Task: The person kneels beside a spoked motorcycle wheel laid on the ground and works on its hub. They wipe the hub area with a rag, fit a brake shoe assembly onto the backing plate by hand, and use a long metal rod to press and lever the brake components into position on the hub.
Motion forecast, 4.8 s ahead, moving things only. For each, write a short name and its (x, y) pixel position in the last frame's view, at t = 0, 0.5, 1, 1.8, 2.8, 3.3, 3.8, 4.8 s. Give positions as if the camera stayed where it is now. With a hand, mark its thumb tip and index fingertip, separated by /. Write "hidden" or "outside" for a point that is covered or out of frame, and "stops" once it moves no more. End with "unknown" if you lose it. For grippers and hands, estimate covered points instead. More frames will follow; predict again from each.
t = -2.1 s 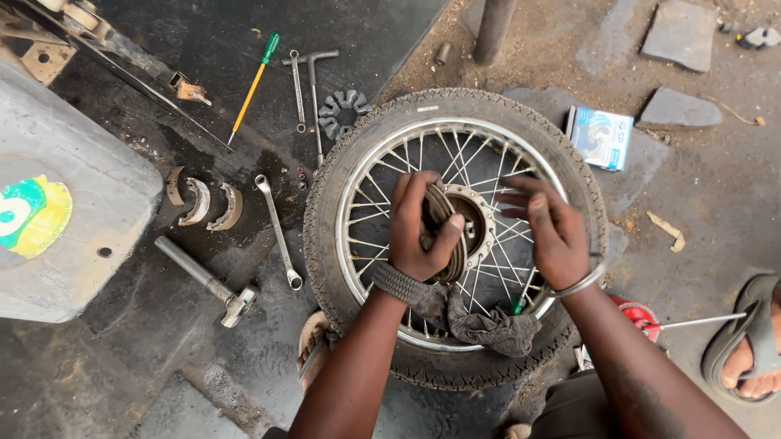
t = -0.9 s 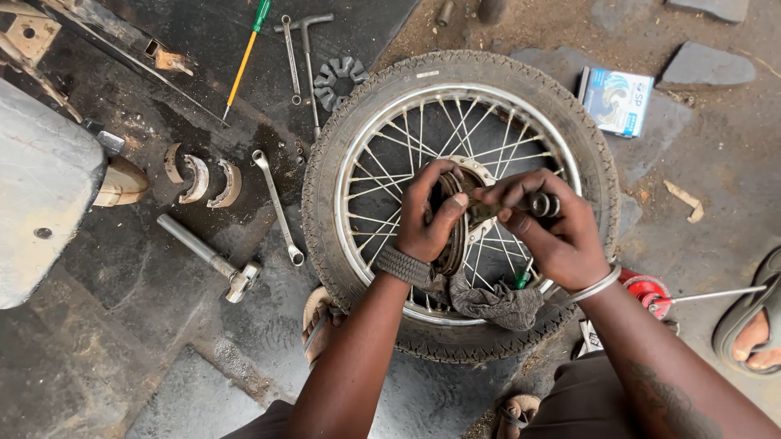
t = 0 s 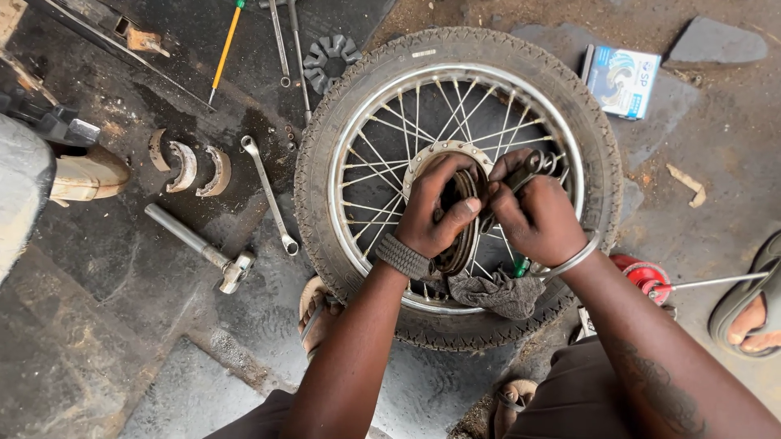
round metal brake backing plate with lever arm: (464, 222) (459, 223) (452, 232) (459, 220) (452, 208) (438, 219) (455, 193) (461, 182)
left hand: (477, 202)/(471, 163) (468, 195)/(468, 170) (459, 182)/(467, 186) (460, 170)/(472, 164) (453, 187)/(463, 157) (441, 182)/(455, 165) (432, 151)/(470, 143) (427, 146)/(470, 134)
right hand: (497, 192)/(497, 188) (494, 182)/(492, 180) (485, 177)/(537, 124) (471, 206)/(483, 187) (462, 224)/(476, 196) (635, 202)/(646, 200) (593, 410)/(595, 402) unknown

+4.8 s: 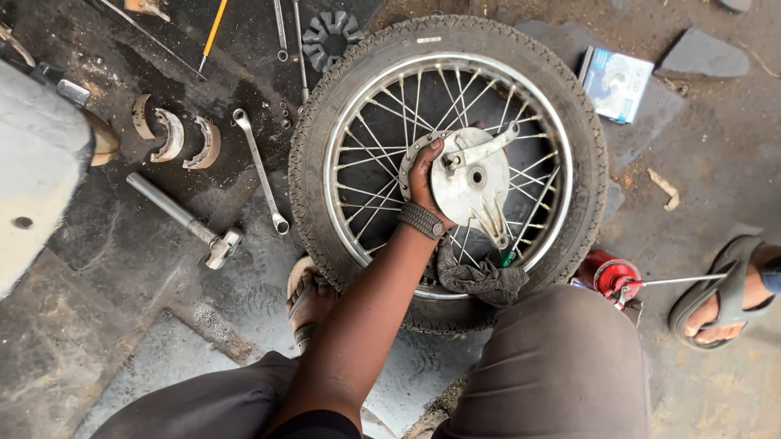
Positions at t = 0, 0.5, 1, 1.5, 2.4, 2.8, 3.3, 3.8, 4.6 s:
round metal brake backing plate with lever arm: (471, 178) (479, 165) (478, 170) (473, 172) (463, 192) (466, 189) (480, 195) (513, 201) (515, 183)
metal T-handle socket wrench: hidden (529, 221) (576, 262) (485, 250) (507, 240) (551, 209) (564, 183) (593, 148) (593, 148)
left hand: (439, 138)/(484, 130) (433, 135)/(476, 117) (429, 140)/(484, 116) (425, 144)/(474, 121) (421, 153)/(466, 132) (424, 155)/(469, 137) (465, 157)/(484, 144) (521, 147)/(542, 142) (511, 143)/(534, 118)

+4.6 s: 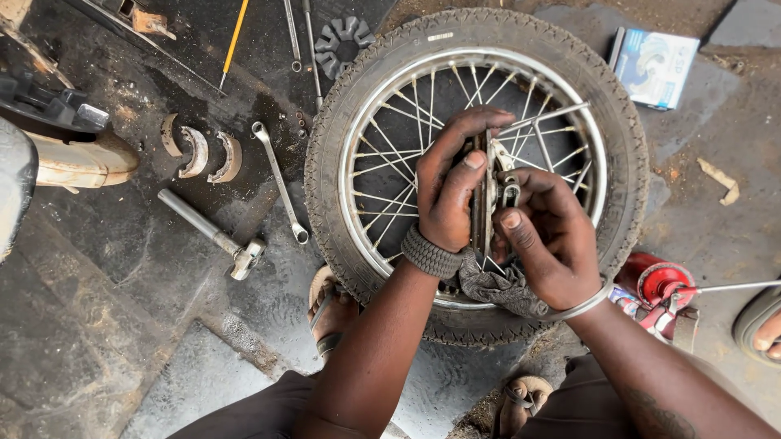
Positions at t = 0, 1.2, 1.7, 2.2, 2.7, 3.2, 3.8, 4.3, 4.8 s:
round metal brake backing plate with lever arm: (487, 195) (484, 195) (492, 198) (450, 187) (438, 195) (418, 193) (416, 191) (409, 191) (404, 188)
long screwdriver with green handle: (581, 180) (581, 180) (581, 180) (581, 180) (527, 247) (498, 231) (478, 230) (472, 237) (469, 242)
left hand: (475, 155)/(503, 125) (460, 157)/(495, 136) (475, 154)/(503, 132) (463, 165)/(445, 134) (446, 170)/(438, 144) (421, 170)/(409, 137) (418, 173)/(412, 140) (409, 180)/(404, 144) (400, 175)/(396, 144)
right hand: (510, 216)/(511, 181) (497, 210)/(503, 175) (515, 202)/(508, 175) (518, 197)/(522, 203) (515, 264)/(543, 234) (523, 268)/(509, 265) (478, 268)/(448, 261) (490, 270)/(464, 290) (500, 280)/(472, 300)

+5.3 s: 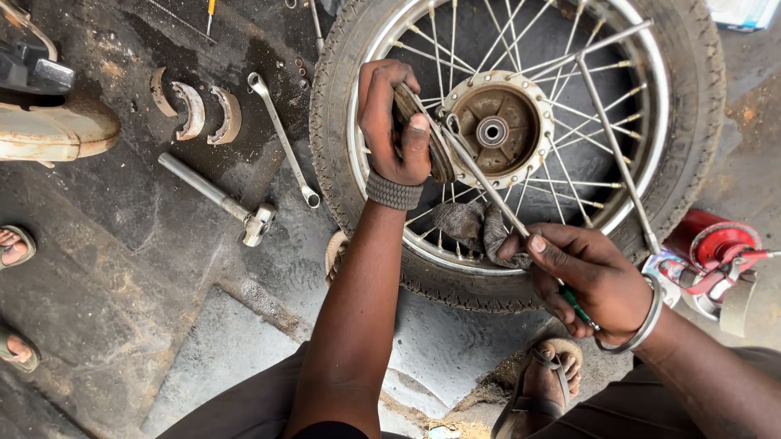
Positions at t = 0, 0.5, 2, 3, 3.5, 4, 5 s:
round metal brake backing plate with lever arm: (427, 134) (429, 136) (435, 128) (440, 136) (448, 130) (445, 132) (445, 140)
long screwdriver with green handle: (503, 207) (495, 205) (481, 204) (485, 207) (508, 202) (483, 208) (493, 203)
left hand: (419, 117)/(414, 75) (424, 118)/(418, 78) (409, 102)/(422, 74) (422, 115)/(426, 81) (426, 106)/(436, 79) (406, 100)/(422, 73) (430, 118)/(438, 82)
right hand: (536, 239)/(502, 262) (527, 241)/(496, 262) (512, 254)/(494, 282) (511, 247)/(507, 279) (543, 242)/(534, 274) (519, 244)/(517, 278) (533, 236)/(537, 281)

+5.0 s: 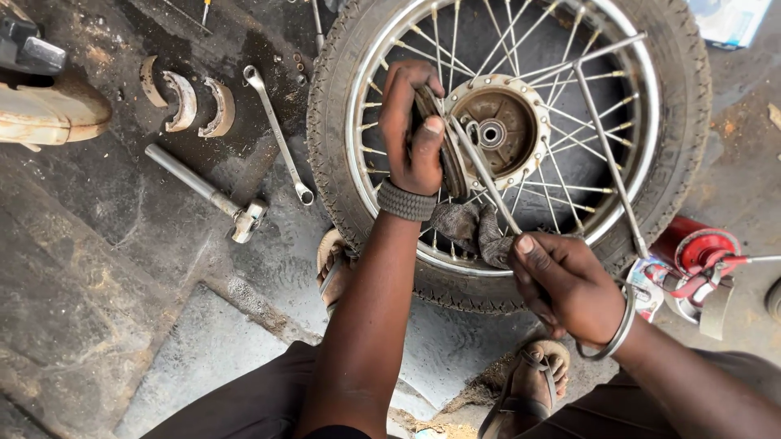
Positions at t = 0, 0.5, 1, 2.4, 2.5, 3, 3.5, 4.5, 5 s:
round metal brake backing plate with lever arm: (444, 144) (472, 126) (442, 124) (472, 138) (479, 139) (495, 146) (480, 136) (520, 175) (518, 169)
long screwdriver with green handle: (499, 205) (512, 196) (505, 208) (504, 193) (511, 192) (513, 203) (619, 184) (565, 125) (543, 144)
left hand: (432, 121)/(438, 88) (458, 106)/(441, 68) (415, 86)/(430, 66) (438, 91)/(455, 79) (443, 82)/(462, 77) (467, 83)/(480, 74) (460, 87)/(479, 66) (499, 118)/(535, 114) (482, 116)/(549, 126)
right hand: (525, 241)/(528, 284) (503, 217)/(496, 258) (530, 245)/(539, 288) (521, 232)/(521, 273) (524, 229)/(525, 270) (516, 232)/(513, 271) (566, 221)/(566, 230) (529, 173)/(540, 140) (536, 212)/(562, 176)

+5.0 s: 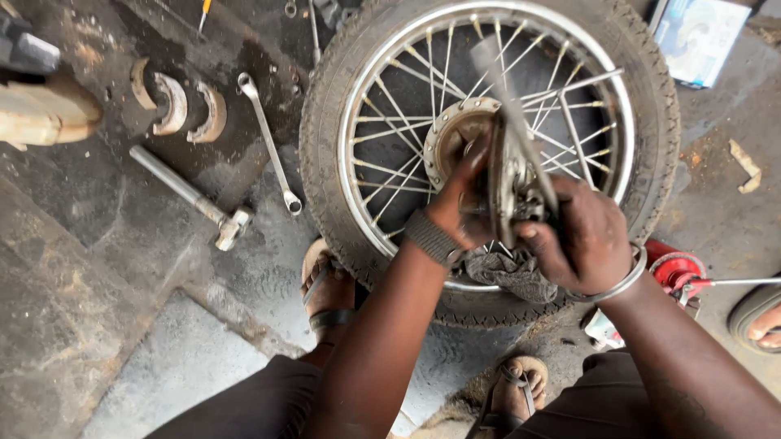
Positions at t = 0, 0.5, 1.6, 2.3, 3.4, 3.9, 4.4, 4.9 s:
round metal brake backing plate with lever arm: (506, 180) (508, 173) (521, 155) (500, 165) (495, 163) (513, 174) (436, 140) (426, 126)
long screwdriver with green handle: (532, 159) (562, 131) (583, 129) (559, 118) (549, 117) (577, 118) (537, 168) (498, 190)
left hand: (474, 128)/(534, 142) (474, 106)/(517, 134) (484, 91)/(532, 116) (463, 127)/(498, 126) (469, 129)/(502, 131) (474, 134)/(509, 136) (366, 94)/(417, 96) (338, 96)/(385, 85)
right hand: (523, 222)/(548, 190) (538, 219)/(543, 198) (552, 200)/(536, 184) (526, 174)/(537, 177) (527, 182)/(521, 189) (546, 185)/(537, 195) (555, 225)/(550, 238) (504, 239)/(503, 273)

